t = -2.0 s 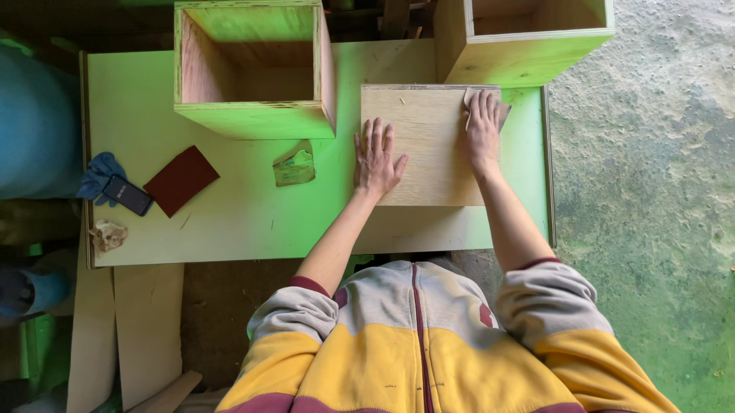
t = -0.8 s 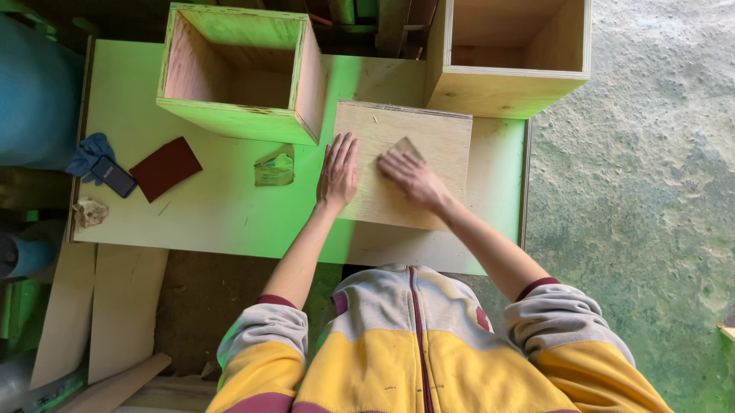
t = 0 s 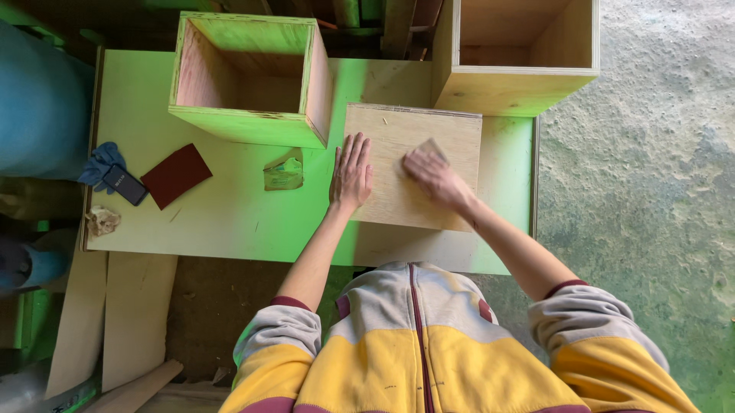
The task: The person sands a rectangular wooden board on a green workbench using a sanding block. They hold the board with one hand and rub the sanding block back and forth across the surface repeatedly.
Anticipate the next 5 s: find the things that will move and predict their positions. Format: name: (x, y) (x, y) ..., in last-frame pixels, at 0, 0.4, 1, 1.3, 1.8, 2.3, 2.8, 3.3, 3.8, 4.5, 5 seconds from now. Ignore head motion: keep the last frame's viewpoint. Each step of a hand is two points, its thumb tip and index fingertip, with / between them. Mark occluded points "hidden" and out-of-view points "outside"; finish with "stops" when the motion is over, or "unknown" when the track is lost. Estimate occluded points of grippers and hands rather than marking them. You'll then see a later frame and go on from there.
small worn piece of sandpaper: (426, 157) (435, 135) (455, 116) (414, 155) (441, 134) (418, 175) (436, 151) (459, 130) (419, 197) (431, 175) (474, 125)
right hand: (413, 180)/(399, 160) (411, 152)/(411, 125) (443, 129)/(441, 105) (397, 181)/(385, 159) (439, 142)/(437, 118) (407, 195)/(399, 169) (422, 166)/(415, 139) (454, 147)/(449, 119) (412, 222)/(398, 197) (422, 196)/(412, 167) (465, 141)/(467, 112)

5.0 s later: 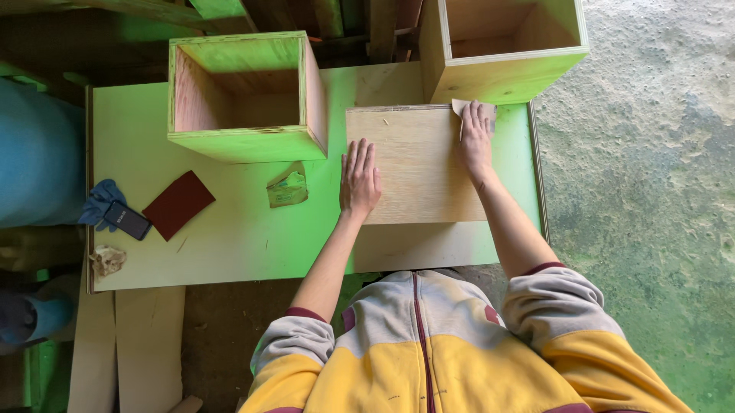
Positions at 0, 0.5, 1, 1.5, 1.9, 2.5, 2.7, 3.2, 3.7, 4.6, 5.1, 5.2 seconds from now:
small worn piece of sandpaper: (474, 115) (448, 190) (455, 151) (458, 143) (431, 167) (443, 122) (424, 162) (416, 124) (431, 185) (437, 194) (412, 134) (417, 155)
right hand: (468, 132)/(466, 103) (445, 211)/(436, 183) (440, 164)/(433, 135) (446, 155)/(436, 128) (411, 184)/(403, 161) (424, 134)/(416, 106) (409, 184)/(395, 161) (402, 140)/(389, 118) (424, 208)/(404, 190) (428, 214)/(410, 194) (398, 151)/(385, 130) (406, 174)/(390, 152)

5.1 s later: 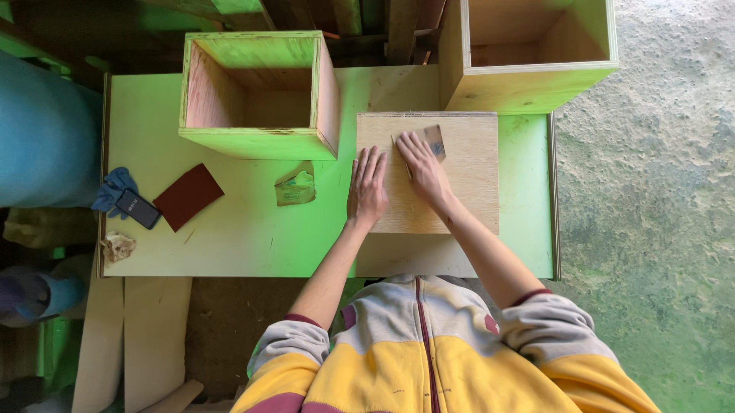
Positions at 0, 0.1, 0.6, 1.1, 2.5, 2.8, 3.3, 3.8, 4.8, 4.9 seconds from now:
small worn piece of sandpaper: (423, 145) (426, 166) (442, 162) (429, 202) (439, 135) (430, 204) (444, 138) (442, 193) (431, 168) (434, 153)
right hand: (408, 161)/(395, 139) (413, 184)/(399, 162) (429, 177)/(417, 153) (419, 224)/(401, 202) (423, 152)/(416, 116) (425, 234)/(404, 198) (429, 149)/(424, 116) (429, 212)/(415, 186) (414, 175)/(402, 151) (419, 158)/(406, 132)

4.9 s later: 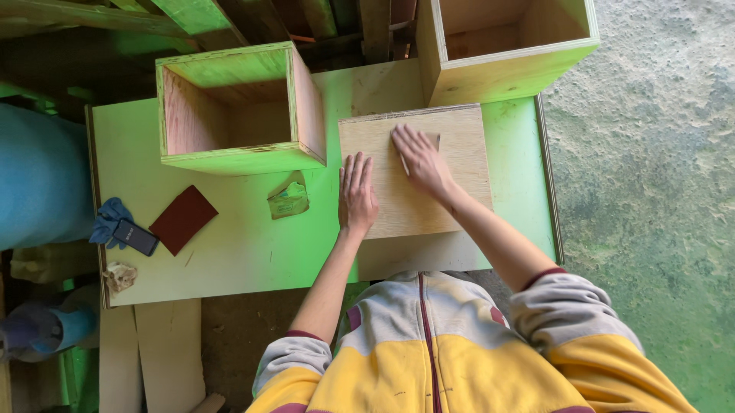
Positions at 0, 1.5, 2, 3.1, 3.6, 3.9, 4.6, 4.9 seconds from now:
small worn piece of sandpaper: (420, 150) (418, 180) (418, 156) (449, 200) (410, 124) (433, 180) (399, 134) (444, 187)
right hand: (405, 157)/(389, 132) (415, 196)/(397, 178) (406, 179)/(391, 160) (442, 221)/(423, 204) (399, 139)/(388, 122) (423, 203)/(409, 184) (387, 152)/(372, 133) (435, 210)/(416, 192)

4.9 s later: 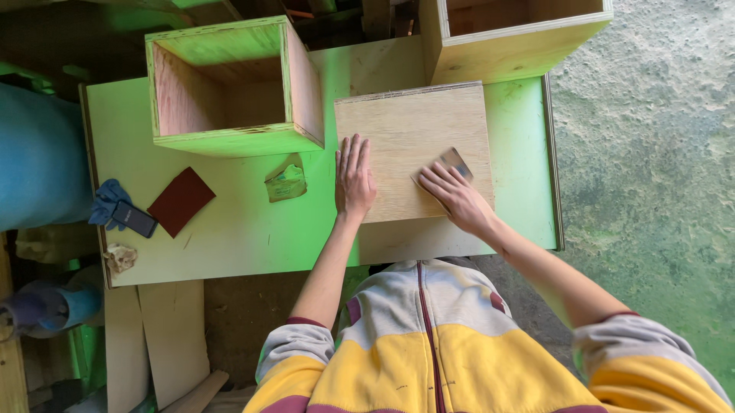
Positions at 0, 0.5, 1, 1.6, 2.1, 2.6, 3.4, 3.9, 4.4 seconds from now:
small worn piece of sandpaper: (444, 171) (397, 116) (455, 189) (405, 136) (451, 173) (437, 158) (452, 112) (465, 170) (459, 157)
right hand: (435, 194)/(416, 176) (383, 135)/(369, 118) (448, 210)/(431, 192) (398, 158)/(380, 138) (440, 189)/(425, 170) (428, 178)/(413, 156) (449, 128)/(426, 103) (460, 186)/(442, 164) (449, 172)/(435, 150)

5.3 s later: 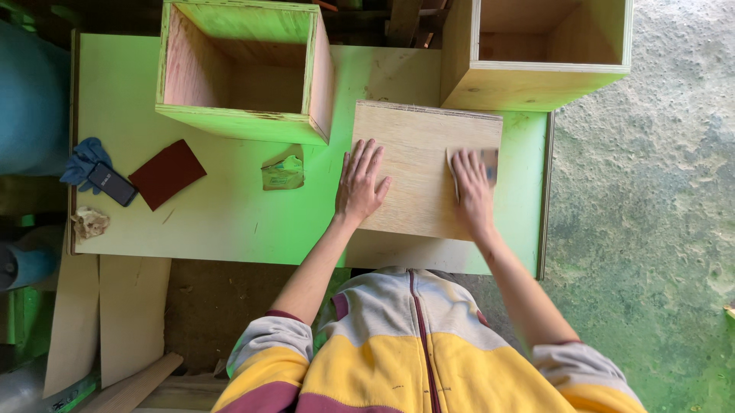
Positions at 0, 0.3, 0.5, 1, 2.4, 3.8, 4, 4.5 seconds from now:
small worn piece of sandpaper: (474, 166) (470, 205) (475, 150) (467, 172) (491, 159) (468, 218) (472, 210) (465, 168)
right hand: (463, 181)/(452, 153) (461, 219)/(450, 194) (464, 162)/(455, 135) (451, 186)/(442, 160) (472, 159)/(476, 134) (446, 227)/(442, 203) (452, 218)/(446, 194) (447, 177)/(438, 151)

